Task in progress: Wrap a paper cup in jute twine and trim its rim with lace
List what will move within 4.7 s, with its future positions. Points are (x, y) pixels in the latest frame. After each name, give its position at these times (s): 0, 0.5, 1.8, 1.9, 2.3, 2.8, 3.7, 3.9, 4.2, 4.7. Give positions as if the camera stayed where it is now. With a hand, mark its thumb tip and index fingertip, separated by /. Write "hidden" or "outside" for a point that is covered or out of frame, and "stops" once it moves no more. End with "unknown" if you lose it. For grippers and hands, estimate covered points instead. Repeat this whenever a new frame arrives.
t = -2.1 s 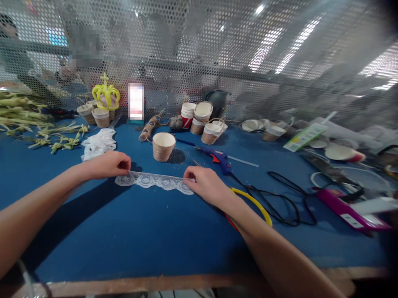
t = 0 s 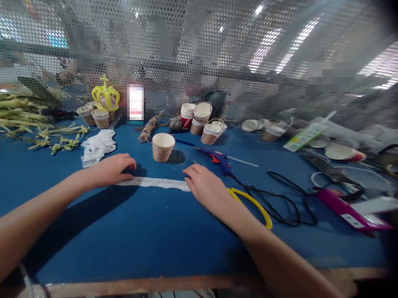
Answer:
white lace strip: (155, 183) (154, 181) (156, 182) (154, 184) (154, 183) (156, 177) (161, 154) (162, 154) (160, 160) (161, 162)
left hand: (133, 176)/(134, 173) (162, 213)/(163, 184) (151, 208)/(155, 176) (154, 209)/(158, 179) (127, 173)/(124, 174) (129, 156)/(130, 157) (160, 122)/(161, 118) (161, 126)/(161, 121) (160, 127)/(159, 124) (152, 138)/(150, 152)
right hand: (187, 179)/(182, 176) (147, 222)/(155, 182) (150, 218)/(158, 177) (146, 220)/(155, 180) (184, 181)/(183, 180) (184, 191)/(181, 186) (167, 174)/(171, 177) (167, 175)/(170, 178) (162, 181)/(167, 182) (162, 180)/(165, 182)

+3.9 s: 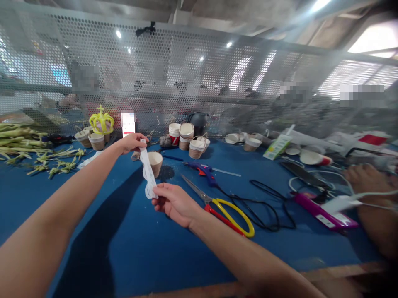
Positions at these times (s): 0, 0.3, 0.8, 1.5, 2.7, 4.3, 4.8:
white lace strip: (148, 171) (147, 176) (147, 178) (148, 179) (148, 180) (147, 175) (148, 174)
left hand: (148, 147)/(148, 143) (147, 147)/(147, 144) (140, 158)/(139, 170) (152, 174)/(147, 181) (153, 174)/(146, 180) (154, 178)/(154, 176) (155, 177)/(154, 176)

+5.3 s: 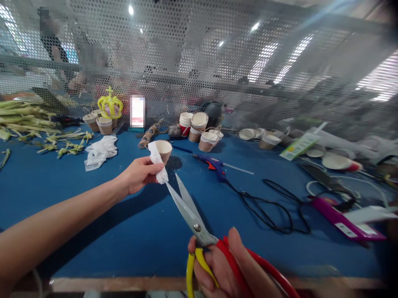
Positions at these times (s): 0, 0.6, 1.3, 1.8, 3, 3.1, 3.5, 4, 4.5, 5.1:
scissors with red and yellow handles: (204, 238) (195, 227) (188, 220) (188, 221) (186, 219) (186, 219) (186, 219) (186, 219) (186, 214) (184, 210)
left hand: (165, 166)/(163, 166) (166, 166)/(166, 165) (167, 170)/(166, 165) (164, 166)/(168, 167) (168, 170)/(168, 170) (168, 170)/(168, 169) (167, 172)/(168, 170) (167, 172)/(167, 171) (170, 173)/(167, 170) (170, 174)/(167, 172)
right hand: (225, 243)/(199, 253) (213, 212)/(180, 234) (202, 204)/(173, 223) (203, 206)/(173, 224) (204, 203)/(170, 222) (206, 204)/(171, 222) (200, 202)/(172, 224) (194, 204)/(172, 225) (202, 198)/(174, 220) (193, 194)/(172, 215)

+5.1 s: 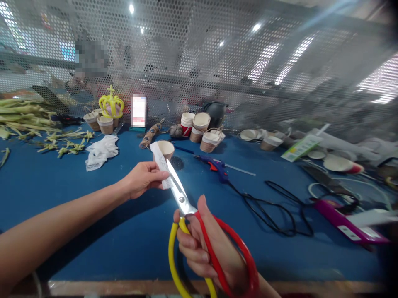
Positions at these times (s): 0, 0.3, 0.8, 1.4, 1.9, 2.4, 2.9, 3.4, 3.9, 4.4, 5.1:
scissors with red and yellow handles: (187, 213) (187, 210) (186, 203) (184, 202) (182, 201) (181, 195) (180, 190) (179, 187) (179, 184) (178, 183) (176, 179)
left hand: (174, 175)/(170, 173) (174, 175)/(171, 173) (175, 176)/(171, 173) (173, 177)/(169, 171) (167, 159)/(165, 167) (168, 160)/(166, 167) (167, 159)/(167, 167) (168, 161)/(168, 169) (168, 161)/(167, 168) (169, 164)/(168, 170) (170, 166)/(168, 173)
right hand: (197, 196)/(176, 218) (197, 194)/(175, 215) (198, 187)/(175, 207) (191, 187)/(173, 206) (190, 184)/(171, 205) (195, 179)/(171, 201) (192, 174)/(172, 194) (191, 172)/(171, 191) (189, 167)/(171, 189) (187, 169)/(171, 187) (188, 163)/(169, 184)

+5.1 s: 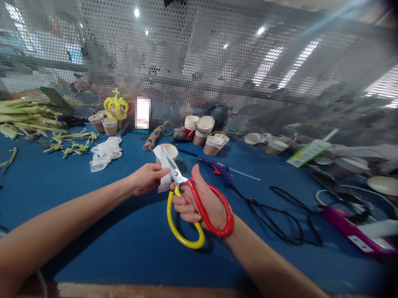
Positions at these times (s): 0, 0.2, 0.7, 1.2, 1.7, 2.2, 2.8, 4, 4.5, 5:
white lace strip: (164, 167) (164, 168) (164, 168) (162, 168) (163, 168) (161, 168) (159, 167) (139, 173) (164, 197) (164, 198)
scissors with red and yellow handles: (182, 184) (182, 183) (182, 183) (181, 185) (181, 184) (180, 185) (181, 187) (205, 215) (202, 219) (202, 219)
left hand: (175, 170)/(172, 176) (175, 169)/(173, 176) (176, 170)/(174, 176) (160, 152)/(156, 160) (166, 152)/(158, 157) (164, 152)/(160, 155) (161, 152)/(156, 155) (158, 153)/(151, 158) (173, 198)/(175, 197) (173, 177)/(184, 185)
right hand: (193, 167)/(174, 188) (191, 168)/(175, 187) (190, 169)/(176, 186) (189, 167)/(173, 189) (188, 168)/(173, 189) (186, 168)/(172, 190) (184, 172)/(170, 191) (209, 223)/(198, 208) (184, 173)/(185, 178) (180, 171)/(173, 176)

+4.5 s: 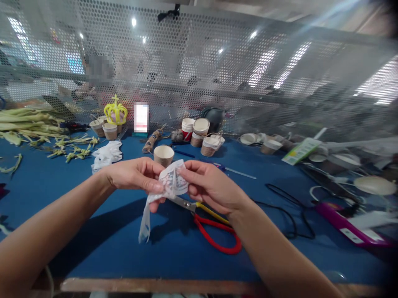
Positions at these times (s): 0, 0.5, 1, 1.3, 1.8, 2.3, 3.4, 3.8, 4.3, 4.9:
white lace strip: (159, 190) (159, 190) (162, 185) (161, 186) (164, 186) (163, 182) (170, 174) (169, 173) (158, 197) (153, 191)
left hand: (166, 190)/(169, 191) (166, 171)/(176, 180) (160, 163)/(186, 173) (169, 161)/(171, 164) (177, 163)/(164, 161) (176, 160)/(167, 155) (185, 171)/(178, 173) (184, 169)/(178, 177) (168, 175)/(170, 180) (145, 166)/(152, 166)
right hand: (177, 169)/(179, 175) (171, 166)/(166, 171) (176, 162)/(169, 168) (179, 163)/(175, 169) (180, 160)/(178, 159) (175, 154)/(179, 157) (178, 136)/(183, 139) (173, 138)/(179, 142) (160, 151)/(163, 155) (212, 222)/(195, 199)

